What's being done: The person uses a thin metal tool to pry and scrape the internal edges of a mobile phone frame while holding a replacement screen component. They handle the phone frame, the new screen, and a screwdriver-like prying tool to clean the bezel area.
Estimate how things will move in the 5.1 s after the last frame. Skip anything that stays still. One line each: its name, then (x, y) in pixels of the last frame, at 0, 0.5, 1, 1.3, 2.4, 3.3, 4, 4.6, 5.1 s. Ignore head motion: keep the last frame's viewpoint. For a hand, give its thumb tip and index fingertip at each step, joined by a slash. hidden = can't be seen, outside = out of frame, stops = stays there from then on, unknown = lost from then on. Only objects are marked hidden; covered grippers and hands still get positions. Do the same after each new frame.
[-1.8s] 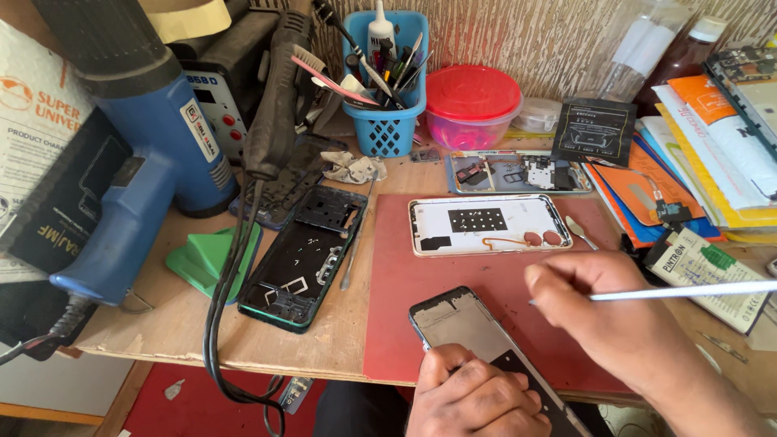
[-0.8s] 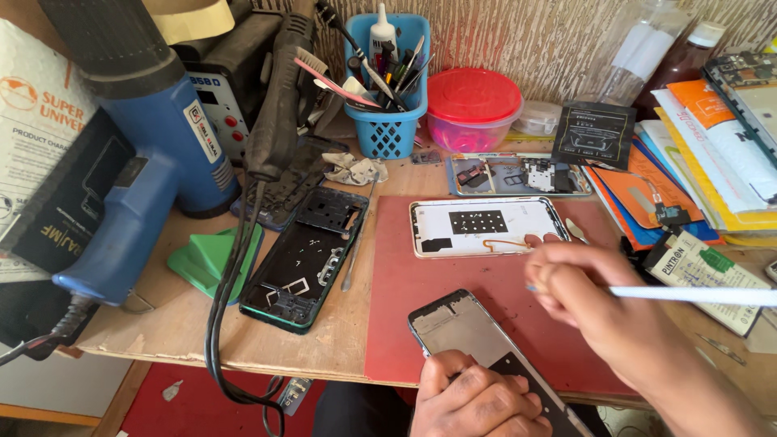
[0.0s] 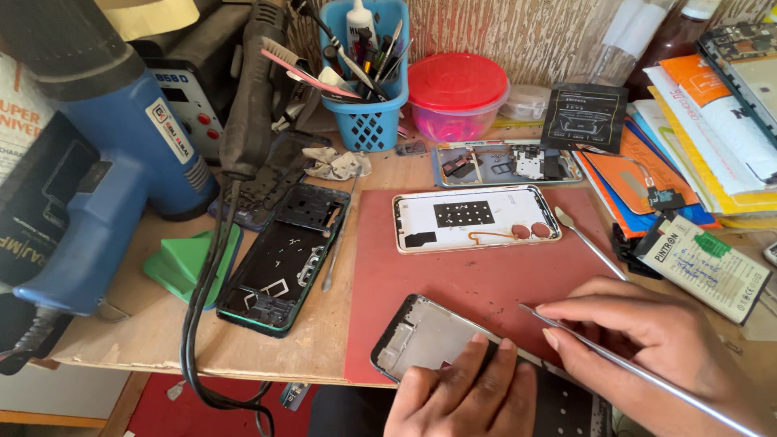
grey phone frame with black dotted pad: (492, 376) (506, 383) (506, 385) (506, 385) (509, 384) (511, 386) (512, 386) (511, 385) (506, 388)
thin metal pry tool: (643, 373) (664, 394) (689, 412) (692, 413) (697, 413) (694, 412) (670, 406) (653, 397) (634, 397)
left hand: (517, 385)/(512, 374) (527, 385)/(522, 376) (524, 376)/(517, 375) (524, 373)/(519, 376) (524, 377)/(521, 379) (526, 375)/(521, 379) (526, 372)/(524, 379) (520, 374)/(519, 381) (512, 373)/(521, 385)
right hand: (558, 341)/(552, 314) (606, 372)/(599, 345) (624, 383)/(618, 353) (627, 383)/(620, 353) (626, 383)/(623, 350) (612, 374)/(612, 349) (579, 374)/(572, 346) (560, 376)/(544, 341) (540, 368)/(531, 340)

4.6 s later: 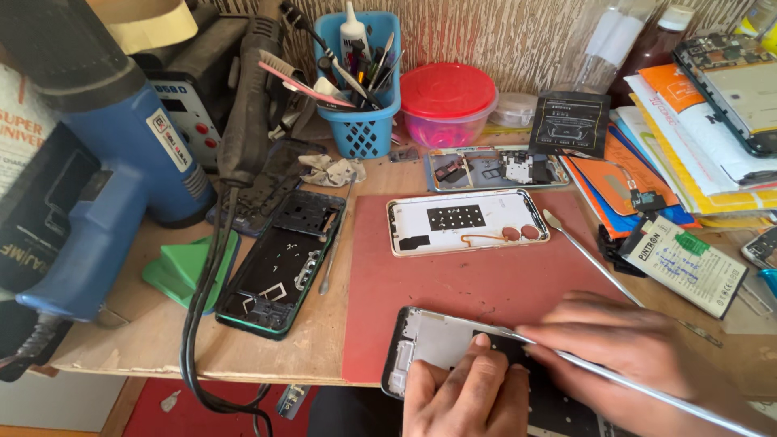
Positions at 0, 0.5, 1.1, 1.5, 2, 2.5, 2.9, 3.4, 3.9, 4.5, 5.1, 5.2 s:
grey phone frame with black dotted pad: (500, 379) (496, 382) (499, 380) (496, 383) (496, 380) (496, 382) (497, 381) (493, 386) (491, 383) (511, 393) (402, 393) (391, 385)
thin metal pry tool: (631, 385) (614, 384) (623, 379) (610, 380) (595, 369) (566, 355) (557, 345) (532, 334) (536, 318) (592, 290) (482, 415) (567, 364)
left hand: (509, 368)/(508, 375) (502, 367)/(510, 378) (507, 369)/(510, 377) (506, 370)/(506, 381) (503, 380)/(507, 386) (507, 403)/(501, 405) (506, 399)/(501, 397) (504, 400)/(501, 387) (505, 396)/(508, 390) (512, 424)/(521, 387) (359, 383)/(367, 349) (428, 395)/(383, 350)
right hand: (546, 369)/(531, 336) (528, 361)/(519, 335) (528, 359)/(514, 331) (511, 355)/(498, 334) (499, 353)/(488, 329) (477, 348)/(465, 321) (458, 339)/(446, 316) (443, 335)/(431, 318) (442, 324)/(434, 308) (578, 315)/(544, 291) (519, 429)/(490, 418) (546, 363)/(512, 342)

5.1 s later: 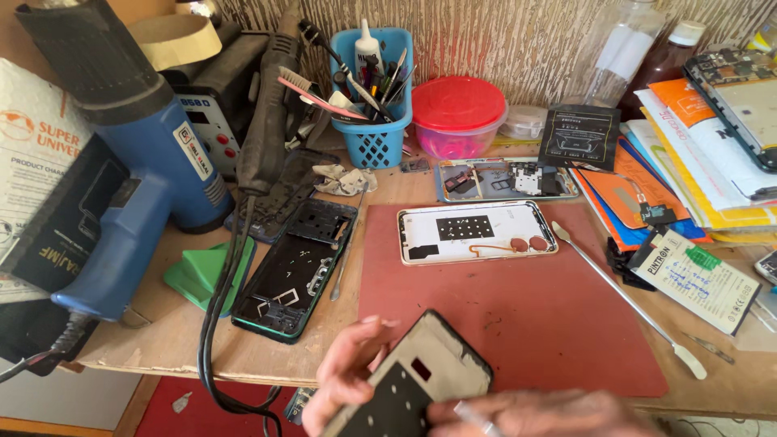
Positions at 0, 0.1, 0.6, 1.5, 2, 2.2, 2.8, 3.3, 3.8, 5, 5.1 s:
grey phone frame with black dotted pad: (401, 398) (390, 390) (429, 416) (432, 420) (429, 419) (431, 420) (429, 419) (428, 417) stops
thin metal pry tool: (480, 421) (563, 371) (598, 385) (576, 392) (546, 405) (549, 407) (543, 407) (537, 409) (540, 393) (524, 384) (535, 386)
left hand: (360, 387)/(368, 354) (426, 400)/(382, 356) (408, 417)/(393, 389) (394, 418)/(393, 391) (388, 417)/(390, 388) (386, 415)/(390, 386) (384, 432)/(402, 411) (377, 420)/(390, 379) (373, 402)/(393, 371) (376, 412)/(398, 367) (364, 428)/(407, 361)
right hand: (515, 435)/(488, 424) (542, 370)/(509, 349) (524, 361)/(514, 341) (514, 374)/(512, 357) (502, 364)/(507, 351) (504, 366)/(508, 352) (498, 368)/(498, 351) (489, 371)/(484, 348) (480, 370)/(473, 341) (449, 357)/(436, 332) (461, 362)/(446, 339)

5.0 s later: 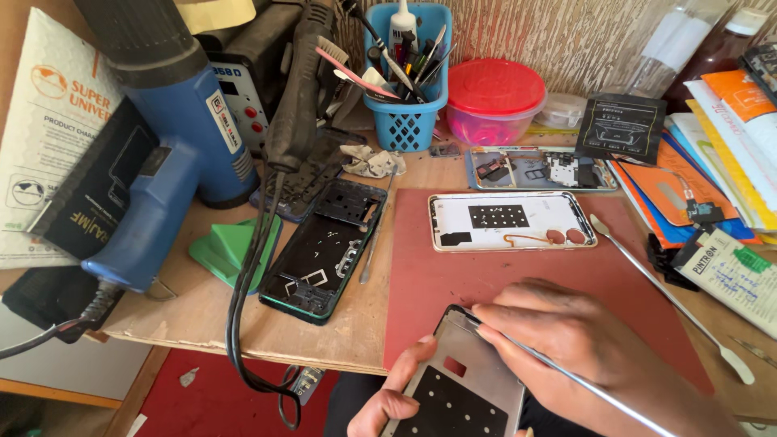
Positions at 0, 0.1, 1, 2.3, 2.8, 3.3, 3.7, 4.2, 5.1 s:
grey phone frame with black dotted pad: (459, 398) (459, 400) (451, 399) (400, 390) (502, 384) (498, 364) (493, 361) (494, 360) (499, 363)
thin metal pry tool: (578, 380) (588, 383) (585, 298) (637, 316) (656, 391) (683, 384) (721, 397) (703, 394) (677, 369)
left hand: (404, 396)/(426, 352) (395, 411)/(439, 347) (385, 407)/(433, 348) (446, 406)/(367, 356) (397, 401)/(377, 370) (496, 396)/(500, 372) stops
right hand: (494, 346)/(481, 320) (505, 353)/(491, 328) (479, 313)/(475, 311) (521, 290)/(495, 263) (599, 425)/(599, 378) (665, 381)/(646, 336) (630, 361)/(627, 336) (618, 358)/(617, 328) (575, 353)/(555, 324)

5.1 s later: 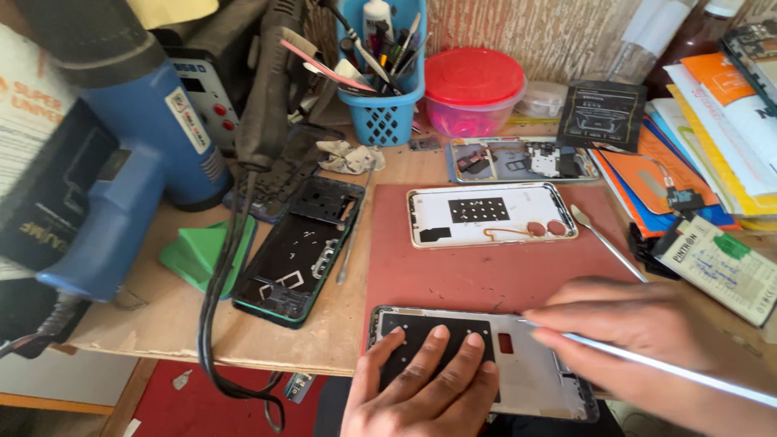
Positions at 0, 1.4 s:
thin metal pry tool: (656, 364) (620, 353)
right hand: (554, 349)/(535, 320) (506, 339)/(497, 320)

